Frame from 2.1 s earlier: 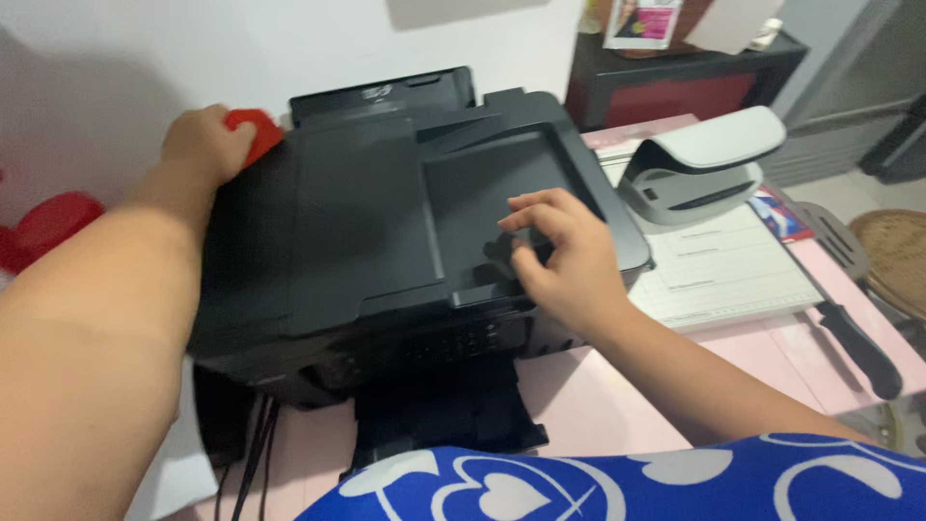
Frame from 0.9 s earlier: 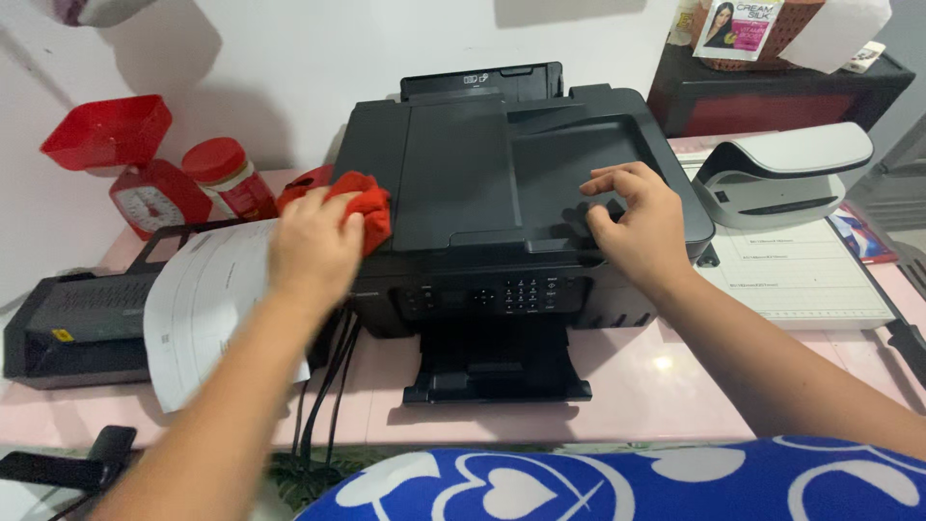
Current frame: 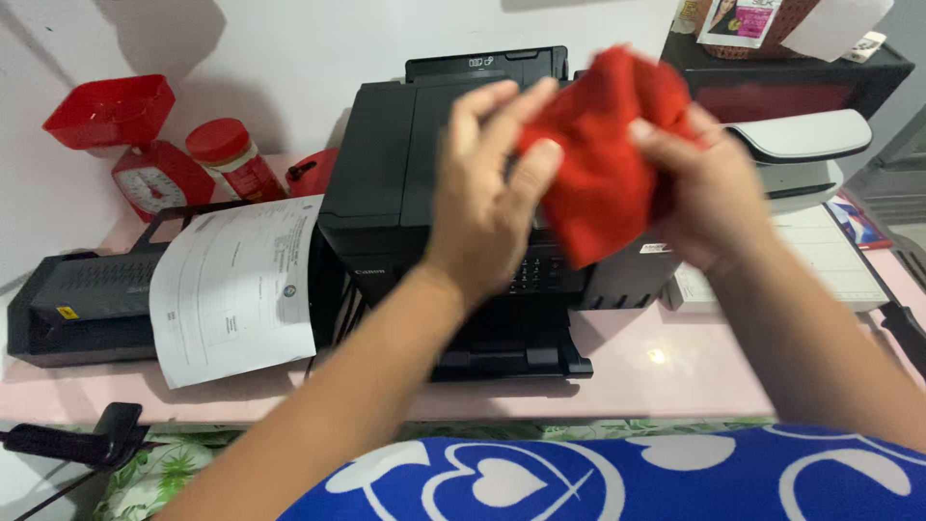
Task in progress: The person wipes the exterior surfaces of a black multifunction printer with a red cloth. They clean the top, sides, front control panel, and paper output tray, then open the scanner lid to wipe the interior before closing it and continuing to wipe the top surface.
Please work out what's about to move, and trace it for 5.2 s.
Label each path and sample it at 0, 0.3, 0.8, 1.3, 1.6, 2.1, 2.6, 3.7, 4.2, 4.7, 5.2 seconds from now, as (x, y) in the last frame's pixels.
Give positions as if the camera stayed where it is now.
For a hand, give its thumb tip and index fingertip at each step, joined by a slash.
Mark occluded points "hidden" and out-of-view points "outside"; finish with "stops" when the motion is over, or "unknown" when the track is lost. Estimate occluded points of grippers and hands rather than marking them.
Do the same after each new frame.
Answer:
red cloth: (605, 152) (617, 198) (627, 203) (678, 196) (647, 139) (612, 77) (583, 83) (561, 96) (600, 90) (640, 119) (676, 181)
left hand: (540, 163)/(536, 111) (507, 192)/(497, 162) (506, 195)/(498, 157) (508, 193)/(498, 154) (508, 193)/(498, 151) (503, 191)/(493, 147) (501, 190)/(491, 148) (507, 190)/(495, 148) stops
right hand: (635, 139)/(629, 104) (571, 197)/(586, 159) (615, 221)/(616, 189) (678, 201)/(691, 161) (647, 132)/(662, 99) (570, 64)/(594, 64) (567, 72)/(559, 64) (524, 115)/(531, 94) (580, 84)/(597, 64) (637, 109)/(647, 100) (677, 176)/(684, 171)

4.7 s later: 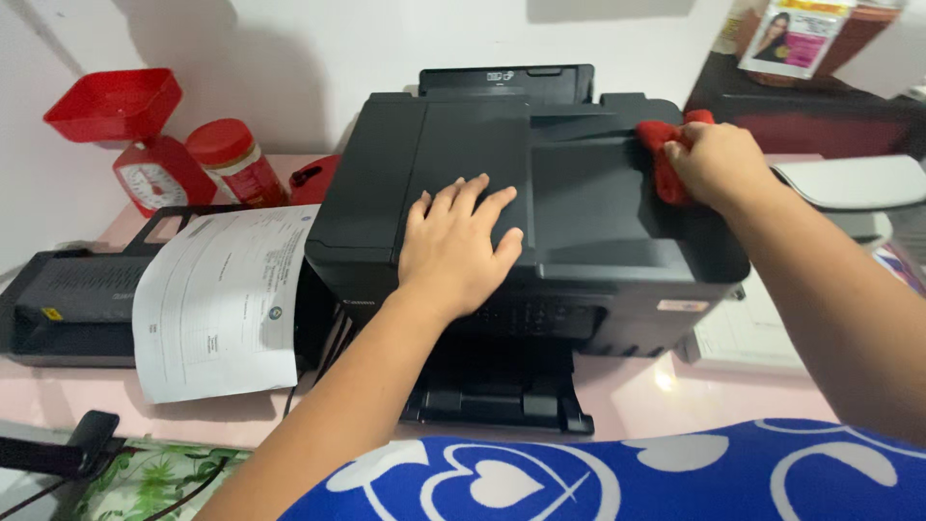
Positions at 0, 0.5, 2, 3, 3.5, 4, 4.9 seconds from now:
red cloth: (671, 156) (707, 235) (606, 157) (592, 257) (650, 267) (750, 277) (681, 123)
left hand: (515, 237)/(507, 190) (516, 238)/(509, 193) (519, 243)/(506, 195) (490, 219)/(503, 192) (495, 222)/(503, 193) (495, 224)/(502, 196) (490, 218)/(497, 184)
right hand: (669, 146)/(682, 136) (710, 230)/(718, 223) (571, 186)/(633, 135) (548, 291)/(567, 248) (601, 302)/(629, 261) (758, 284)/(784, 251) (701, 106)/(670, 125)

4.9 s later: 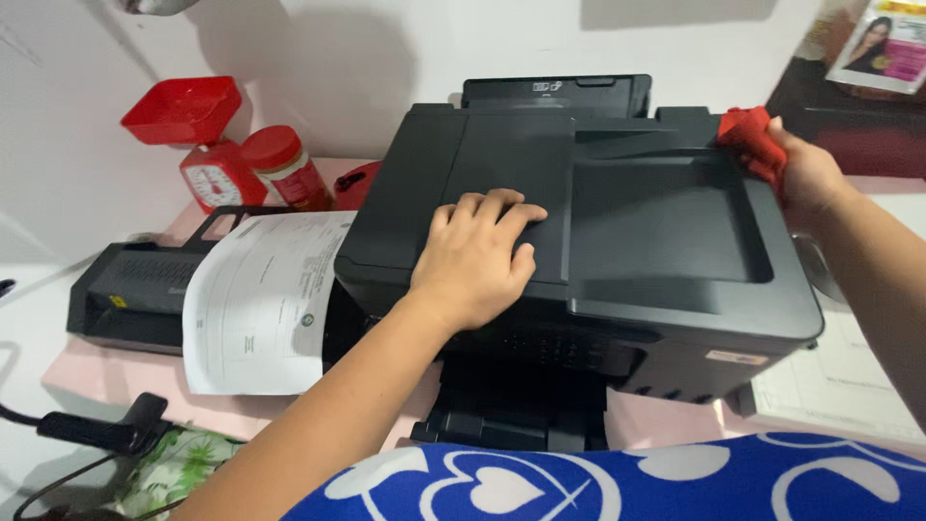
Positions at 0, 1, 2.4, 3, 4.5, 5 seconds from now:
red cloth: (754, 145) (814, 345) (617, 396) (560, 375) (481, 364) (621, 395)
right hand: (780, 126)/(740, 146) (866, 319)/(819, 299) (631, 436)/(627, 406) (558, 389)/(545, 367) (455, 401)/(434, 369) (610, 441)/(582, 400)

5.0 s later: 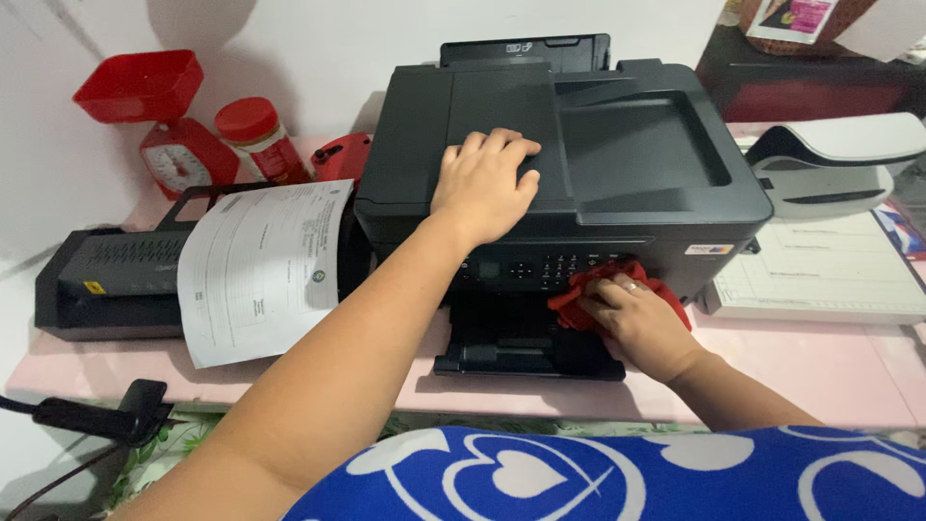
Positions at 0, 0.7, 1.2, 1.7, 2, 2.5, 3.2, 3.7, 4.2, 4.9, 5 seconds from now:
red cloth: (611, 294) (643, 219) (632, 226) (692, 244) (818, 225) (616, 166) (587, 128) (574, 80) (585, 97) (652, 165) (670, 170)
black printer document feeder flap: (501, 132) (501, 132) (500, 133) (578, 87) (620, 124) (632, 120) stops
left hand: (532, 177)/(533, 150) (495, 186)/(455, 172) (455, 228)/(460, 174) (611, 167)/(643, 88) (656, 201)/(684, 131) (599, 221)/(581, 211) (591, 201)/(570, 207) (600, 198)/(572, 210) (600, 201)/(570, 213) (600, 204)/(577, 211) (600, 210)/(575, 214)
right hand: (605, 333)/(579, 304) (654, 224)/(643, 192) (609, 269)/(628, 218) (715, 264)/(708, 239) (833, 247)/(837, 216) (617, 185)/(598, 135) (594, 151)/(575, 138) (561, 94)/(555, 76) (577, 115)/(570, 87) (651, 183)/(639, 154) (677, 185)/(659, 157)

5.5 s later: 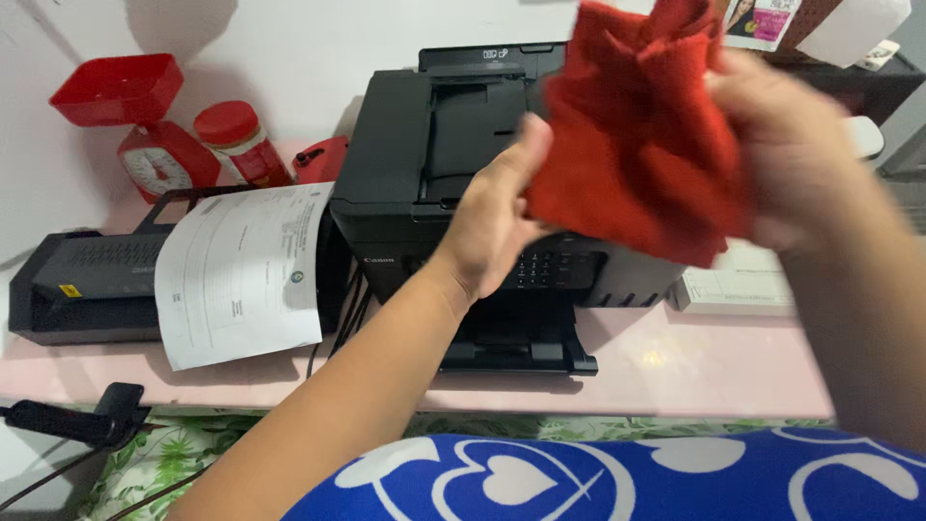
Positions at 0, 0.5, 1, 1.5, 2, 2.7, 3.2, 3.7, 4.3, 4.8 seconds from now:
red cloth: (639, 133) (418, 46) (504, 128) (520, 135) (423, 82) (476, 82) (504, 85) (503, 83) (505, 144) (485, 108)
left hand: (538, 137)/(566, 126) (481, 73)/(447, 48) (546, 148)/(538, 111) (540, 154)/(549, 129) (461, 69)/(448, 59) (497, 60)/(481, 63) (535, 86)/(530, 83) (530, 81)/(524, 57) (552, 156)/(536, 122) (519, 106)/(489, 89)
right hand: (681, 89)/(642, 58) (701, 122)/(708, 79) (694, 150)/(696, 134) (692, 154)/(686, 145) (694, 153)/(687, 144) (686, 156)/(680, 149) (684, 161)/(679, 151) (689, 165)/(682, 153) (689, 158)/(682, 148) (696, 166)/(688, 151)

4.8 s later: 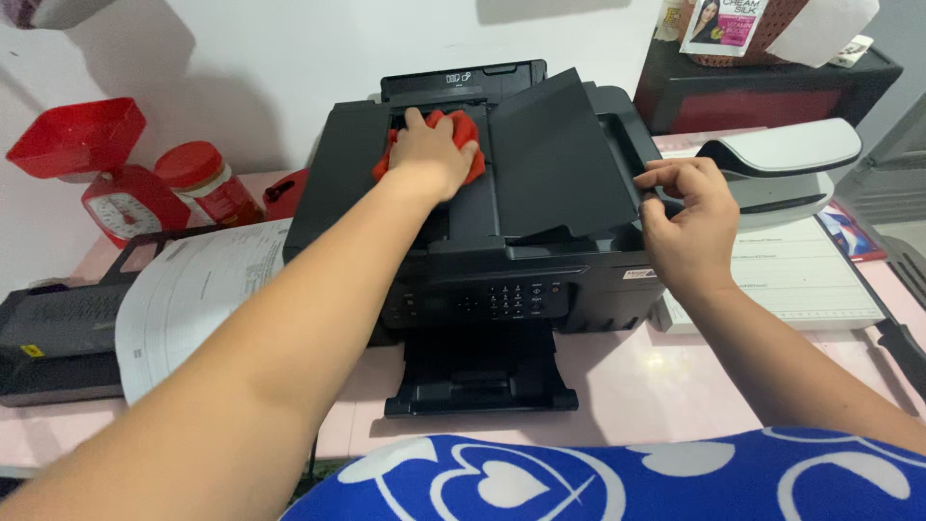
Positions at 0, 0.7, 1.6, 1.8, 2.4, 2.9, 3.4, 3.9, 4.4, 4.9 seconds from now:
red cloth: (437, 148) (390, 244) (469, 248) (413, 247) (447, 219) (438, 239) (461, 256) (454, 293) (336, 264) (326, 270)
left hand: (470, 144)/(440, 128) (439, 236)/(431, 226) (502, 237)/(502, 226) (429, 233)/(420, 228) (502, 244)/(476, 188) (457, 264)/(459, 219) (465, 290)/(479, 239) (467, 329)/(495, 288) (360, 292)/(378, 243) (356, 284)/(373, 243)

